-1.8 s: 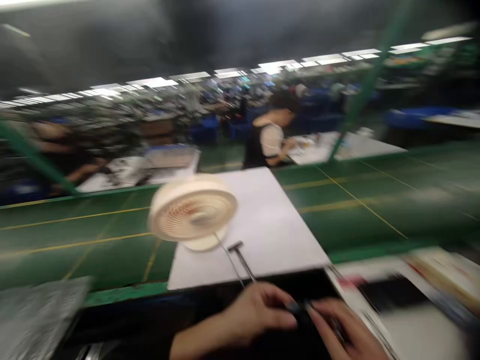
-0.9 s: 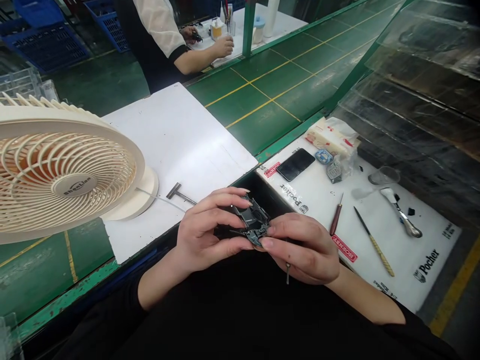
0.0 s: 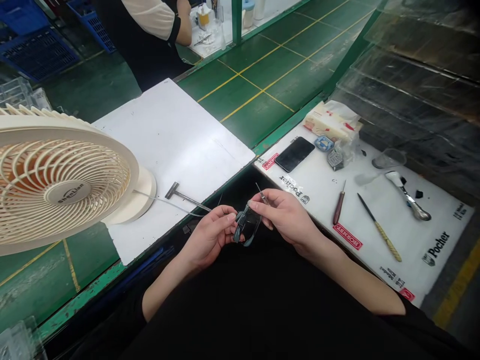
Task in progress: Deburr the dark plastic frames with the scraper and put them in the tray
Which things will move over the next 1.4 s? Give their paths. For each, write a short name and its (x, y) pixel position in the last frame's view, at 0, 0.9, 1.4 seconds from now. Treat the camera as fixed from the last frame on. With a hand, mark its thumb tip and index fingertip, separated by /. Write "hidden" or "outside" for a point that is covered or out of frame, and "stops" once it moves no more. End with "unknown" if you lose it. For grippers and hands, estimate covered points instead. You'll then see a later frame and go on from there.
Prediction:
dark-handled metal scraper: (263, 198) (275, 201) (273, 205)
left hand: (239, 214)/(236, 216) (247, 219)/(248, 215) (245, 215)/(244, 215)
right hand: (245, 206)/(251, 205) (256, 205)/(260, 205) (255, 206)/(258, 210)

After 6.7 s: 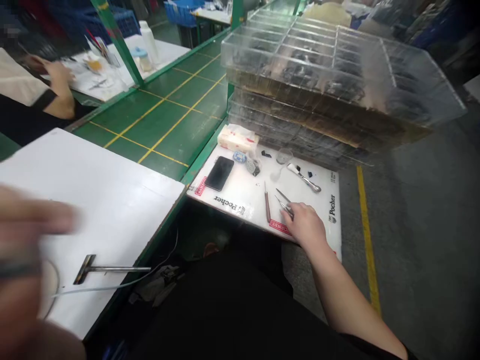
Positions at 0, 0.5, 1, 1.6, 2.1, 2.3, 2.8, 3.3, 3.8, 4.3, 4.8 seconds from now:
dark toy car body frame: hidden (140, 270) (134, 298) (119, 287) (123, 299) (123, 304) (126, 299) (138, 294) (142, 286) (141, 284) (148, 274)
dark-handled metal scraper: (286, 209) (233, 215) (169, 261) (181, 261) (150, 278) (147, 283) (141, 285) (175, 276) (143, 279) (156, 271) (166, 259)
right hand: (286, 210)/(286, 210) (233, 222)/(232, 215) (141, 287)/(154, 275) (173, 267)/(167, 258) (170, 274)/(143, 279) (169, 277)/(140, 285) (175, 273)/(134, 294) (163, 276)/(151, 286) (161, 280)/(146, 286) (154, 273)/(141, 283) (166, 259)/(163, 253)

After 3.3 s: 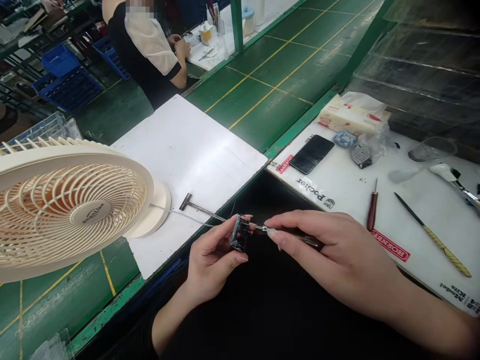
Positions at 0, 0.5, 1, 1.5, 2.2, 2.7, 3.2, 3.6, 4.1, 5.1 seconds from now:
dark toy car body frame: (240, 234) (236, 230) (239, 228) (240, 222) (243, 224) (244, 224) (245, 224) (249, 226) (255, 226) (254, 215)
dark-handled metal scraper: (289, 235) (256, 224) (262, 222) (265, 216) (275, 215) (262, 216) (262, 215) (266, 219) (273, 218) (399, 214)
left hand: (248, 256)/(239, 217) (242, 252)/(238, 223) (243, 245)/(234, 215) (247, 243)/(236, 208) (250, 247)/(238, 211) (251, 247)/(239, 210) (253, 248)/(242, 212) (257, 252)/(246, 212) (264, 250)/(252, 210) (263, 224)/(253, 205)
right hand: (273, 229)/(262, 233) (274, 231)/(257, 231) (262, 223)/(246, 227) (267, 216)/(259, 210) (277, 221)/(263, 218) (284, 220)/(264, 215) (285, 225)/(262, 214) (286, 223)/(267, 217) (287, 225)/(275, 217) (388, 211)/(376, 203)

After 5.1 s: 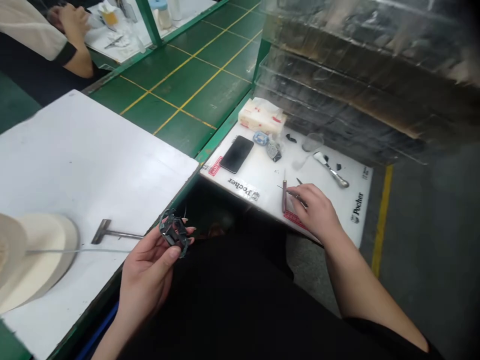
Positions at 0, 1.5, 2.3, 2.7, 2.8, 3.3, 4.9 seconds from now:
dark toy car body frame: (174, 233) (262, 213) (254, 176) (257, 179) (257, 179) (257, 179) hidden
small metal hammer: (116, 234) (116, 234) (116, 234) (116, 234) (116, 234) (116, 234) (109, 279)
small black car door piece: hidden (276, 210) (295, 208) (262, 225) (243, 230) (180, 247) outside
left hand: (182, 242)/(174, 221) (265, 217)/(267, 203) (256, 179)/(253, 168) (262, 234)/(261, 221) (244, 236)/(244, 227) (182, 251)/(180, 247) outside
right hand: (291, 197)/(284, 191) (277, 212)/(266, 218) (300, 207)/(291, 219) (271, 226)/(261, 227) (251, 230)/(241, 228) (191, 249)/(175, 254) (132, 284)/(147, 256)

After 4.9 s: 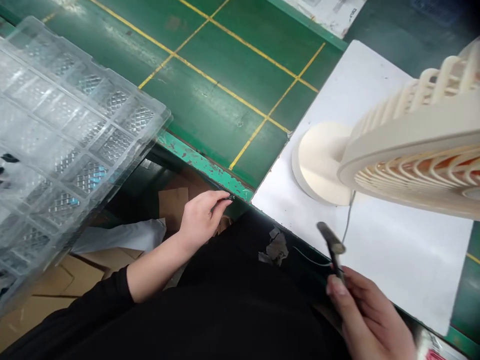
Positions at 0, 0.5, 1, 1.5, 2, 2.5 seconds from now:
small metal hammer: (335, 256) (292, 232) (274, 216) (245, 202) (249, 201) (249, 202)
small black car door piece: (231, 198) (223, 190) stops
left hand: (228, 200)/(230, 198) (220, 192)/(222, 188) (223, 194)/(225, 190) stops
right hand: (330, 285)/(332, 271) (294, 255)/(295, 246) (277, 233)/(277, 233) (254, 218)/(252, 209) stops

